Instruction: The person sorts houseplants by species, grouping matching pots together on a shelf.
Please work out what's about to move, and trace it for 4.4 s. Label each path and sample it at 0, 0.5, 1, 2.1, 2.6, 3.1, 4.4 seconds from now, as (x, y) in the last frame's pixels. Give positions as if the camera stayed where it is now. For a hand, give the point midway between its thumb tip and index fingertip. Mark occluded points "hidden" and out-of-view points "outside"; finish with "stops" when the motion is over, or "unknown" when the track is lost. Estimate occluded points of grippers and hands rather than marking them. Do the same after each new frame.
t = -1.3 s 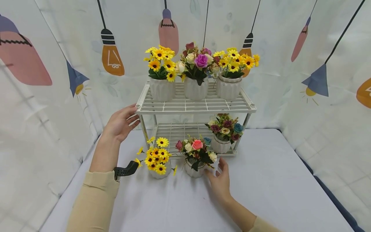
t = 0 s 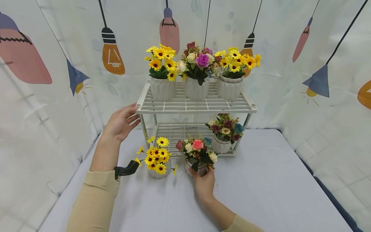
white pot of mixed roses with a coral-pink bloom: (196, 158) (199, 156) (200, 144) (198, 132) stops
right hand: (191, 163) (193, 162) (196, 150) (192, 137) (192, 147) (182, 161) (153, 165)

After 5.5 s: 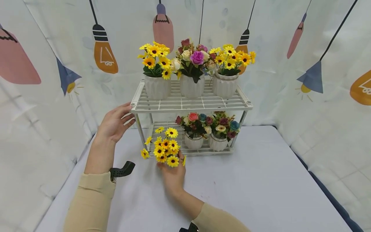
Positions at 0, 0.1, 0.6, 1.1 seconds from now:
white pot of yellow daisies: (166, 147) (167, 146) (167, 134) (166, 132)

